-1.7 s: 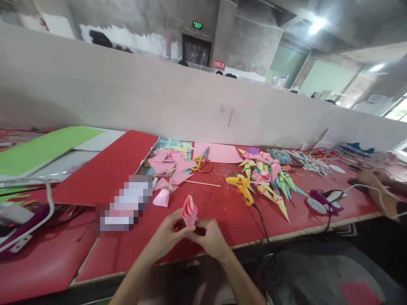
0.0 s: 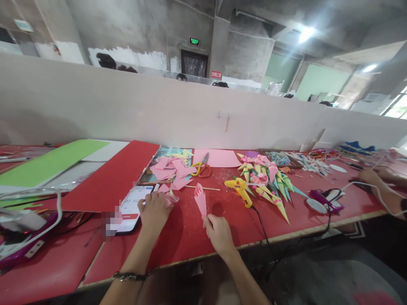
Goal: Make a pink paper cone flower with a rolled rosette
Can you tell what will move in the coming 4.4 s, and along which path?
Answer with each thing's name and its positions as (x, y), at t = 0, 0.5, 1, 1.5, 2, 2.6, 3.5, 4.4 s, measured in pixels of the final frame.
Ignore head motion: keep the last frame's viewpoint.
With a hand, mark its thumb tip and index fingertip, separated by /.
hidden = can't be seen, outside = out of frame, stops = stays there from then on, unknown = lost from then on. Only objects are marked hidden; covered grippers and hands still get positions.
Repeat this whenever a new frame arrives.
pink layered paper cone: (201, 200) (198, 209) stops
plastic bag of pink clay: (168, 196) (163, 198) (181, 218) (181, 220) (181, 216) (184, 227) (187, 227) (179, 227)
left hand: (168, 203)/(164, 199) (164, 202)/(161, 195) (183, 219)/(183, 200) (180, 227)/(179, 202) (179, 214)/(175, 228) (182, 226)/(184, 225) (186, 223)/(185, 224) (186, 225)/(180, 225)
right hand: (204, 214)/(203, 229) (201, 221)/(202, 231) (192, 218)/(181, 217) (187, 220)/(178, 216) (188, 224)/(184, 216) (188, 238)/(183, 233) (196, 225)/(192, 230) (194, 227)/(190, 233)

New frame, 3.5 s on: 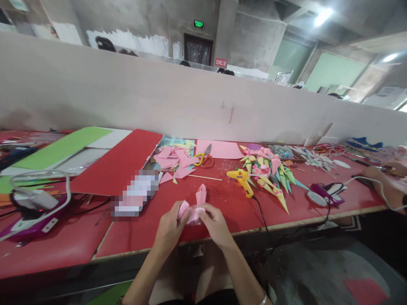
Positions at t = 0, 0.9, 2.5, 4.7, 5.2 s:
plastic bag of pink clay: (189, 212) (182, 212) (181, 190) stops
left hand: (188, 209)/(186, 210) (188, 210)/(182, 210) (165, 204)/(182, 186) (161, 222)/(170, 198) (160, 238)/(166, 206)
right hand: (198, 210)/(194, 214) (196, 213)/(191, 217) (160, 267)/(168, 211) (158, 266)/(157, 219) (154, 277)/(168, 217)

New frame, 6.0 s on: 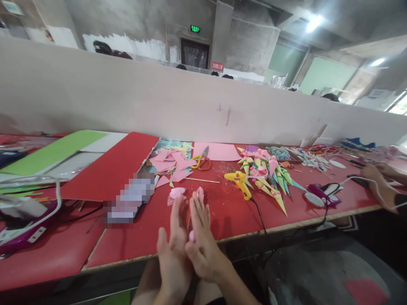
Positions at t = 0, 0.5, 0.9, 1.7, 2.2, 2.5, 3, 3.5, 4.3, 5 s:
pink clay ball: (192, 236) (186, 229) (184, 231) (184, 240) (197, 228) (204, 221) (213, 212) hidden hidden hidden
left hand: (163, 222)/(178, 200) (153, 216)/(173, 194) (173, 212)/(178, 201) (190, 239)/(187, 255) (173, 208)/(170, 220) (168, 212)/(170, 215) (168, 211)/(168, 204) (164, 226)/(183, 207) (158, 213)/(168, 189) (151, 219)/(171, 196)
right hand: (178, 253)/(191, 203) (179, 238)/(188, 198) (180, 236)/(173, 221) (180, 247)/(175, 247) (218, 216)/(214, 218) (210, 214)/(205, 210) (214, 209)/(208, 204) (173, 240)/(166, 213) (164, 279)/(171, 217) (157, 282)/(157, 232)

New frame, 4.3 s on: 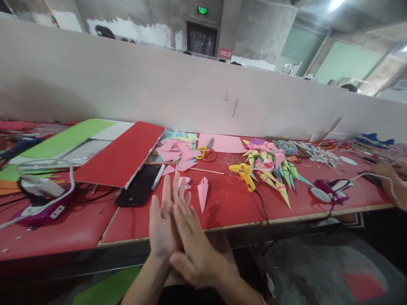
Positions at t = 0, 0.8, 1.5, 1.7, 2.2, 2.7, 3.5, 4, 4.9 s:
pink layered paper cone: (203, 193) (203, 193) (203, 193) (203, 193) (203, 193) (205, 185) (200, 198) stops
pink clay ball: hidden hidden (214, 204) (215, 203) (216, 202) (215, 197) (215, 191) stops
small pink clay lump: (166, 206) (166, 206) (166, 206) (167, 204) (173, 190) stops
left hand: (163, 198)/(173, 177) (156, 203)/(175, 183) (169, 206)/(170, 196) (169, 204)/(174, 202) (174, 197)/(179, 194) (205, 192)/(199, 180) (199, 204)/(194, 201) stops
right hand: (169, 257)/(175, 202) (163, 259)/(162, 215) (211, 204)/(202, 203) (213, 203)/(207, 199) (216, 202)/(208, 198) (218, 199)/(214, 200) (216, 192)/(213, 189) stops

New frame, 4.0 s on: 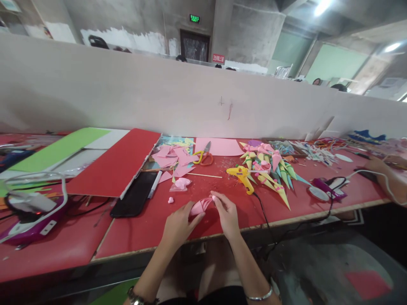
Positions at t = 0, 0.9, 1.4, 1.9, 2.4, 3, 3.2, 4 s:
small pink clay lump: (170, 200) (170, 200) (170, 200) (170, 200) (170, 200) (170, 200) (170, 200) (190, 211)
left hand: (199, 212)/(195, 208) (199, 211)/(196, 207) (199, 210)/(197, 202) (199, 211)/(198, 203) (201, 211)/(200, 207) (190, 209)/(191, 195) (177, 203)/(176, 193) (191, 212)/(190, 201)
right hand: (215, 197)/(210, 193) (215, 196)/(211, 194) (216, 195)/(212, 194) (216, 196)/(211, 192) (216, 196)/(212, 192) (216, 196)/(215, 187) (216, 196)/(217, 186) (193, 211)/(187, 209)

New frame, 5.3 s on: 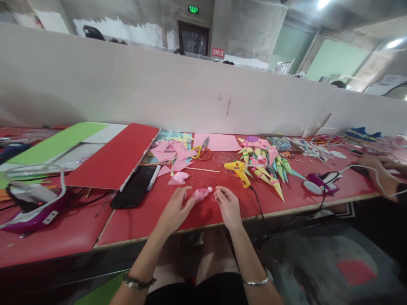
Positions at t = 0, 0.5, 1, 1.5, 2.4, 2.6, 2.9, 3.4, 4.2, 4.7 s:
pink layered paper cone: (200, 195) (191, 188) (194, 190) (195, 192) (194, 193) (195, 193) (194, 194) (194, 193) stops
pink clay ball: (210, 189) (198, 175) (204, 178) (205, 179) (207, 181) (208, 181) (206, 180) (207, 180) (209, 177) (202, 180)
left hand: (192, 199)/(191, 191) (193, 192)/(192, 191) (193, 200)/(190, 188) (194, 201)/(192, 191) (195, 200)/(195, 196) (195, 202)/(196, 197) (196, 200)/(198, 195) (197, 200)/(199, 198) (194, 198)/(195, 198) (191, 198)/(190, 193)
right hand: (218, 190)/(217, 189) (214, 188)/(212, 189) (205, 191)/(203, 188) (202, 193)/(198, 191) (200, 195)/(197, 193) (200, 195)/(198, 196) (199, 197)/(197, 194) (200, 196)/(200, 194) (211, 188)/(205, 188) (207, 190)/(201, 189)

